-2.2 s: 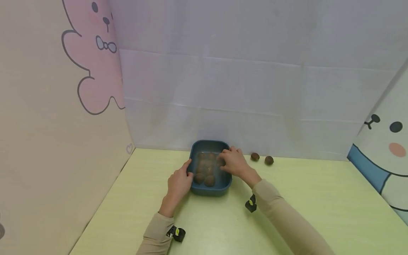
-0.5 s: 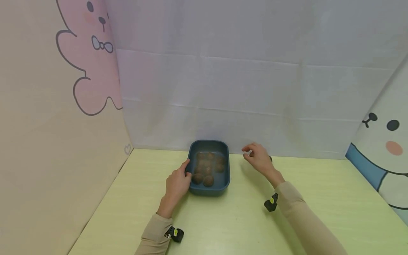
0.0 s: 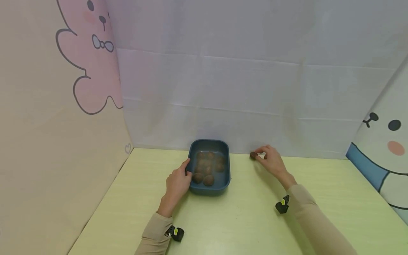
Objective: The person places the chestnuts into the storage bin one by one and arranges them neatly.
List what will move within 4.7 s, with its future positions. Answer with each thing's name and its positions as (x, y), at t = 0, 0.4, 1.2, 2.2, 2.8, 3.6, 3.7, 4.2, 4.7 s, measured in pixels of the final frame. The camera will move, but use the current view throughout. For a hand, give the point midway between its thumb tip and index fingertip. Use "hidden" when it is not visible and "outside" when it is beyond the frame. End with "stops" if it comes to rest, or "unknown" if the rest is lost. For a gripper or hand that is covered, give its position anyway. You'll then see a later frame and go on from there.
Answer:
brown chestnut: (268, 158) (268, 158) (268, 160) (249, 157) (236, 155) (224, 162) (223, 163) stops
right hand: (255, 155) (263, 158) (265, 159) (246, 158) (233, 157) (219, 165) (217, 167) (216, 172) (217, 169)

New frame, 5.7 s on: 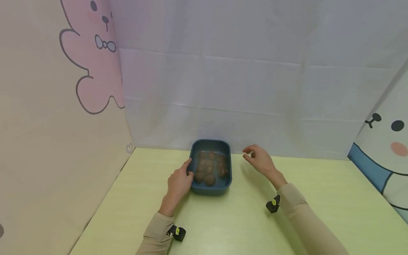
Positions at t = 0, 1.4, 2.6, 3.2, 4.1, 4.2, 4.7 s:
brown chestnut: (254, 155) (256, 156) (248, 152) (238, 156) (226, 169) (225, 171) (219, 176)
right hand: (242, 154) (255, 156) (245, 152) (235, 158) (218, 171) (217, 173) (217, 180)

